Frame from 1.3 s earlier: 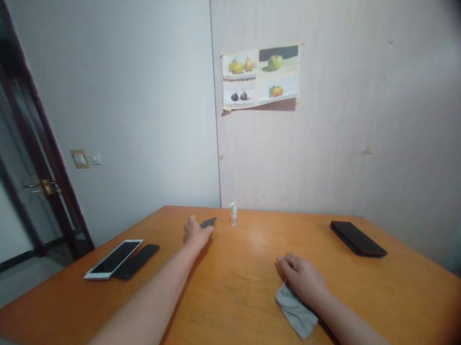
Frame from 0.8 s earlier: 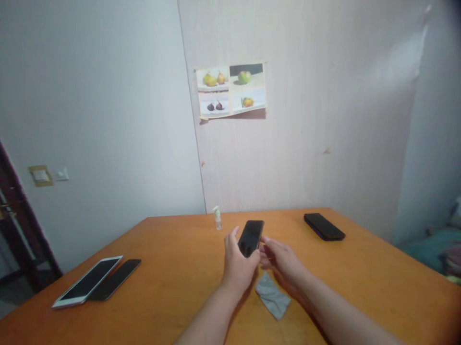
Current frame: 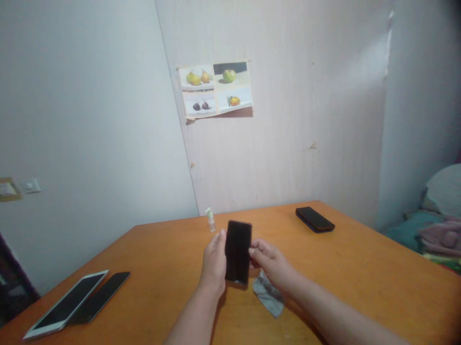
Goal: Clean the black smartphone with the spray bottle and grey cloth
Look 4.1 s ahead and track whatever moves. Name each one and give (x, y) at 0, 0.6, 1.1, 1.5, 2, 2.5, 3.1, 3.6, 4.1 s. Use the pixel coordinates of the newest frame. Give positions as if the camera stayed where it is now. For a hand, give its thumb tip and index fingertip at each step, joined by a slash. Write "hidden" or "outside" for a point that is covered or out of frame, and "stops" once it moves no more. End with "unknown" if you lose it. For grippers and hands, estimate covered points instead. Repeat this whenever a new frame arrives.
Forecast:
black smartphone: (238, 252) (241, 264) (241, 265) (242, 267) (240, 265) (238, 263) (246, 258) (252, 249) (250, 247)
translucent brown phone case: hidden hidden hidden (242, 264) (241, 261) (235, 260) (231, 269) (232, 273) hidden
left hand: (226, 232)/(233, 237) (233, 234)/(238, 249) (231, 236)/(234, 253) (231, 237)/(234, 254) (233, 234)/(236, 250) (230, 234)/(241, 240) (241, 250)/(240, 246) (238, 241)/(241, 246) (259, 267)/(250, 236)
right hand: (248, 249)/(246, 253) (254, 241)/(251, 255) (256, 242)/(252, 254) (257, 241)/(250, 251) (257, 239)/(262, 255) (253, 244)/(254, 254) (265, 236)/(266, 246) (273, 232)/(276, 240) (265, 237)/(269, 246)

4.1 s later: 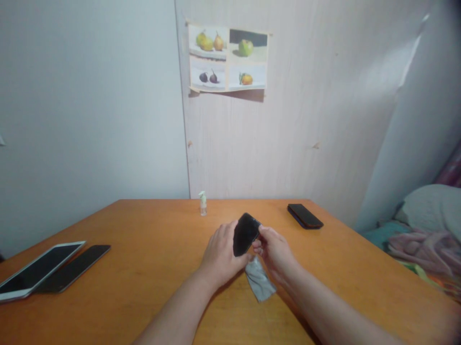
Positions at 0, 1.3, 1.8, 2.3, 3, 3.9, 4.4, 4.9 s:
black smartphone: (245, 235) (225, 239) (221, 245) (226, 250) (229, 254) stops
left hand: (249, 254)/(243, 224) (227, 229)/(233, 235) (226, 238)/(227, 240) (226, 244)/(228, 239) (217, 241)/(215, 245) (206, 218)/(199, 213) (206, 210)/(199, 200) (211, 213)/(206, 212)
right hand: (259, 227)/(260, 236) (244, 239)/(239, 236) (246, 240)/(243, 235) (250, 237)/(246, 232) (256, 236)/(252, 237) (254, 236)/(254, 245) stops

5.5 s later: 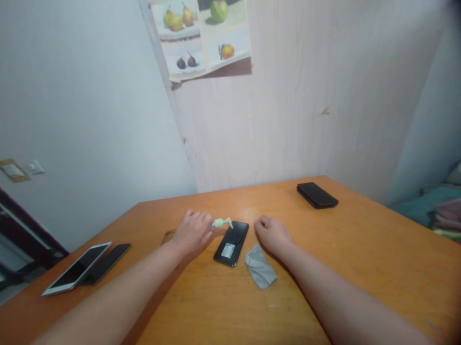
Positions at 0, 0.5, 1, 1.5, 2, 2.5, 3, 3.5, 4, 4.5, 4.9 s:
small clear spray bottle: (217, 223) (216, 223) (217, 229) (216, 224) (215, 218) (215, 224) (215, 221) (215, 221) (216, 219) (206, 210) (200, 197)
left hand: (211, 232)/(210, 229) (210, 231)/(208, 229) (210, 230)/(209, 229) (210, 229)/(209, 229) (211, 223)/(210, 220) (208, 226)/(210, 225) (208, 224)/(210, 223) (209, 224)/(210, 223) (210, 224)/(211, 222) (213, 219)/(207, 220) (210, 201)/(206, 203)

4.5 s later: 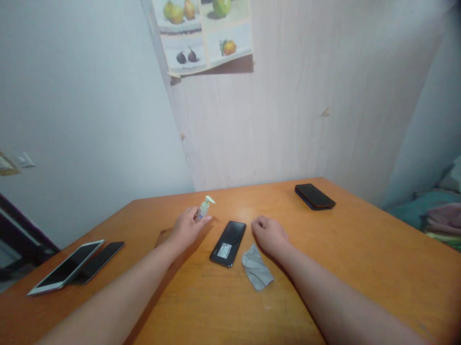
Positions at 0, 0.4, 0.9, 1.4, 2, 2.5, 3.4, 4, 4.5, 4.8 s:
small clear spray bottle: (204, 209) (198, 196) (204, 194) stops
grey cloth: (256, 267) (256, 267) (256, 267) (256, 267) (256, 267) (259, 271) (253, 244) (245, 238) (239, 238) (234, 237)
left hand: (210, 218)/(204, 219) (208, 200)/(204, 202) (210, 198)/(207, 198) (209, 202)/(201, 198) (204, 221)/(202, 217) (224, 242)/(220, 233) unknown
right hand: (256, 224)/(256, 232) (255, 224)/(257, 234) (256, 225)/(258, 234) (256, 225)/(258, 235) (255, 227)/(255, 233) (249, 258)/(248, 250) (250, 234)/(251, 239) (246, 240)/(245, 243) (243, 243)/(238, 239) (238, 250)/(233, 239)

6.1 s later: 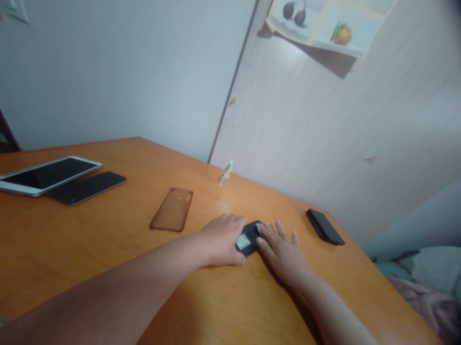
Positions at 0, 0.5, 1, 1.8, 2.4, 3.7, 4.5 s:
left hand: (243, 261)/(247, 231) (245, 260)/(250, 229) (242, 256)/(244, 218) (247, 259)/(241, 236) (246, 260)/(239, 240) (243, 258)/(245, 223) (243, 259)/(244, 220)
right hand: (257, 243)/(256, 227) (257, 238)/(258, 223) (240, 256)/(235, 231) (255, 252)/(258, 231) (259, 258)/(262, 234) (251, 246)/(248, 228) (248, 244)/(245, 228)

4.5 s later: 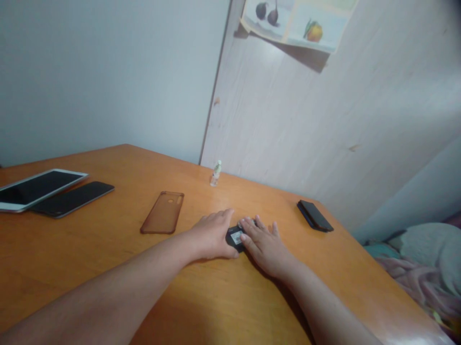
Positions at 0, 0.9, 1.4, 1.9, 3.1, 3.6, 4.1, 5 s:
grey cloth: (241, 226) (247, 232) (246, 243) (249, 236) (249, 221) (230, 229) (238, 238) (240, 238)
left hand: (235, 255)/(235, 217) (237, 256)/(233, 233) (236, 255)/(232, 236) (234, 253)/(232, 237) (234, 252)/(234, 230) (233, 250)/(234, 214) (233, 253)/(234, 222) (233, 252)/(233, 237)
right hand: (239, 240)/(236, 225) (245, 257)/(242, 233) (249, 272)/(244, 240) (252, 258)/(242, 242) (250, 233)/(246, 221) (237, 244)/(229, 227) (246, 256)/(236, 235) (247, 250)/(237, 245)

